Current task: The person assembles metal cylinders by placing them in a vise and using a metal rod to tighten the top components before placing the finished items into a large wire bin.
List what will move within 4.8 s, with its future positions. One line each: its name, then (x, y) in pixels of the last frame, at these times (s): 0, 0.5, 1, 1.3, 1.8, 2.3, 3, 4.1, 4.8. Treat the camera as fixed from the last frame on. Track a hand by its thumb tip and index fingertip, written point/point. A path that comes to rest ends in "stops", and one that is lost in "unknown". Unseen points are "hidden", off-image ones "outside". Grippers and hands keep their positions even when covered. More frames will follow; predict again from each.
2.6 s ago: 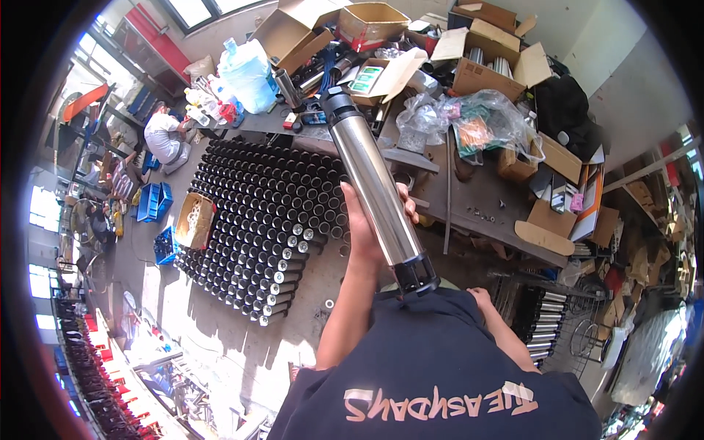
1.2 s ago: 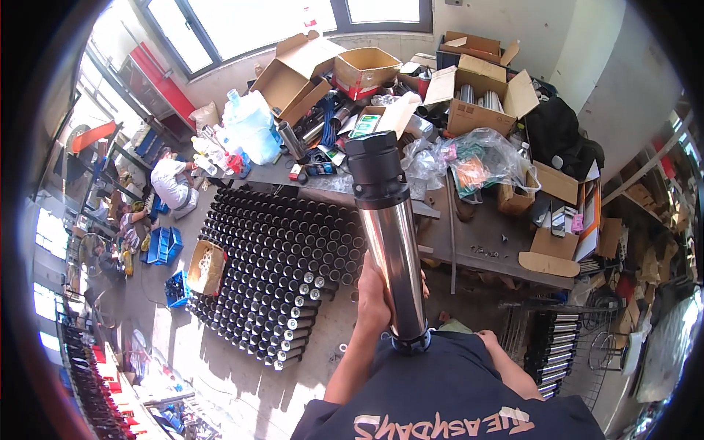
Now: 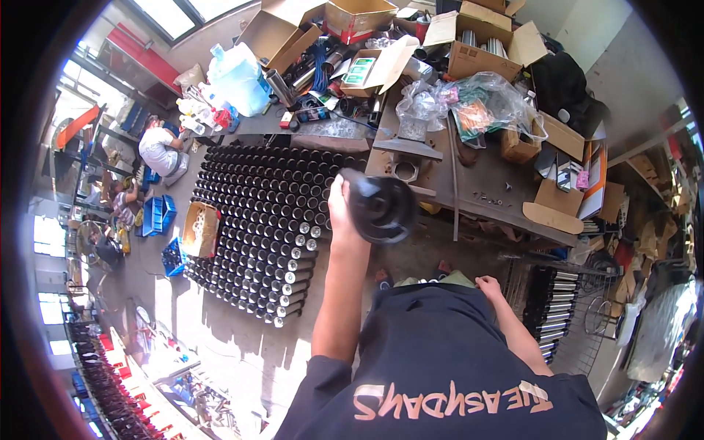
steel cylinder with black end caps: (374, 205) (384, 226) (580, 326) (563, 345) (566, 346) (565, 318) hidden hidden hidden
steel cylinder with black end caps: hidden hidden hidden hidden hidden hidden (362, 285) (384, 128) (404, 140)
long dark metal rod: (454, 178) (454, 178) (454, 178) hidden hidden hidden hidden (493, 215) (488, 179)
left hand: (339, 179)/(357, 180) (358, 193)/(380, 205) (517, 307)/(514, 302) (465, 293)/(459, 291) (464, 317)/(455, 316) (388, 307)/(378, 309) (363, 292)/(364, 301) (384, 95)/(373, 91) (422, 127)/(407, 109)
right hand: (476, 278)/(477, 280) (477, 294)/(478, 298) (519, 323)/(505, 318) (519, 343)/(521, 349) (539, 347)/(544, 347) (509, 286)/(510, 283) (477, 226)/(475, 233) (518, 278)/(520, 286) (532, 249)/(535, 257)

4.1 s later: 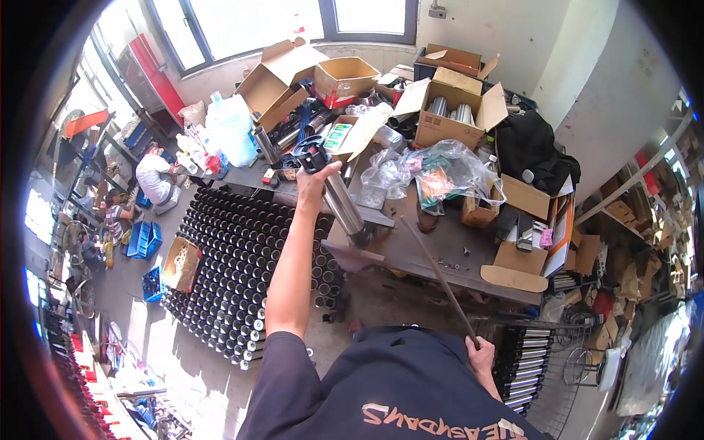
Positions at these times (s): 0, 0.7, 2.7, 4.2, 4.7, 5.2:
steel cylinder with black end caps: (337, 198) (351, 210) (354, 215) stops
long dark metal rod: (440, 279) (429, 245) (346, 162) (315, 228) (312, 207) (274, 221)
left hand: (337, 169)/(329, 164) (367, 199)/(356, 182) (307, 227)/(297, 226) (340, 118)/(341, 119) (356, 131)/(353, 121) (336, 138)/(327, 131)
right hand: (469, 338)/(473, 346) (479, 311)/(483, 317) (381, 106)/(378, 105) (308, 323)/(310, 344) (271, 312)/(272, 327) (259, 332)/(260, 349)

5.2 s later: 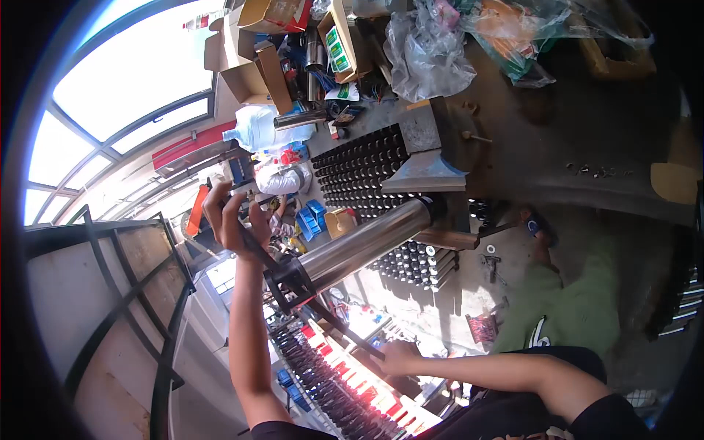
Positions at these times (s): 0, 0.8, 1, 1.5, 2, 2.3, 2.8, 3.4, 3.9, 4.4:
steel cylinder with black end caps: (357, 246) (357, 246) (357, 246) (357, 246) (357, 246) (357, 246) (357, 246) (357, 246) (368, 230) (345, 313)
long dark metal rod: (306, 299) (369, 309) (365, 318) (385, 274) (329, 305) (292, 302) (279, 314) (285, 324) (254, 270) (454, 347)
left hand: (252, 198)/(242, 191) (256, 203)/(249, 232) (251, 199)/(247, 229) (279, 261)/(284, 267) (300, 290)/(300, 288) (328, 316)/(332, 322) (284, 262)/(289, 272) (273, 265)/(276, 269) (381, 246)/(367, 206) (348, 297)/(384, 287)
right hand: (369, 357)/(381, 359) (449, 394)/(464, 396) (453, 399)/(467, 400) (588, 293)/(630, 293) (512, 52)/(534, 54) (361, 11)/(374, 1) (435, 54)/(472, 40) (494, 114)/(517, 112) unknown

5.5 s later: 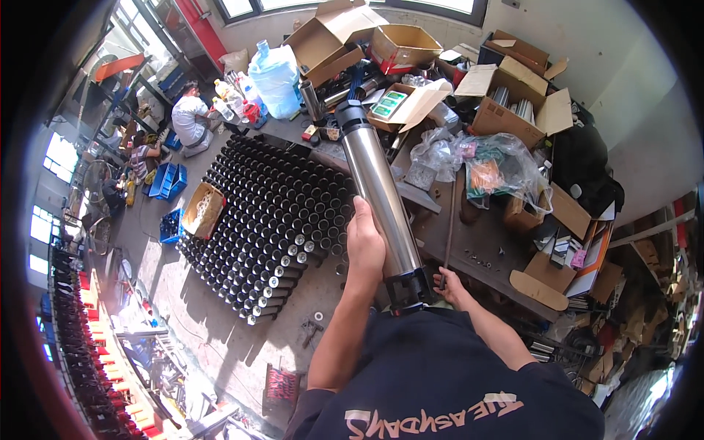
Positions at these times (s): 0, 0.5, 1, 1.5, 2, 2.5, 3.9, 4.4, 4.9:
steel cylinder with black end caps: (380, 200) (380, 209) (390, 210) (389, 212) (384, 193) (387, 192) (493, 278) (525, 389) (501, 419)
left hand: (355, 197)/(389, 206) (353, 199)/(398, 203) (367, 201)/(400, 210) (366, 207)/(405, 202) (362, 188)/(404, 188) (359, 187)/(412, 176) (482, 275)/(481, 286) (489, 389)/(490, 380) (446, 355)/(441, 354)
right hand: (440, 267)/(436, 272) (465, 276)/(461, 281) (478, 303)/(475, 307) (476, 303)/(475, 307) (471, 308)/(474, 311) (466, 299)/(470, 301) (421, 342)/(426, 324) (493, 388)/(487, 388) (477, 417)/(474, 426)

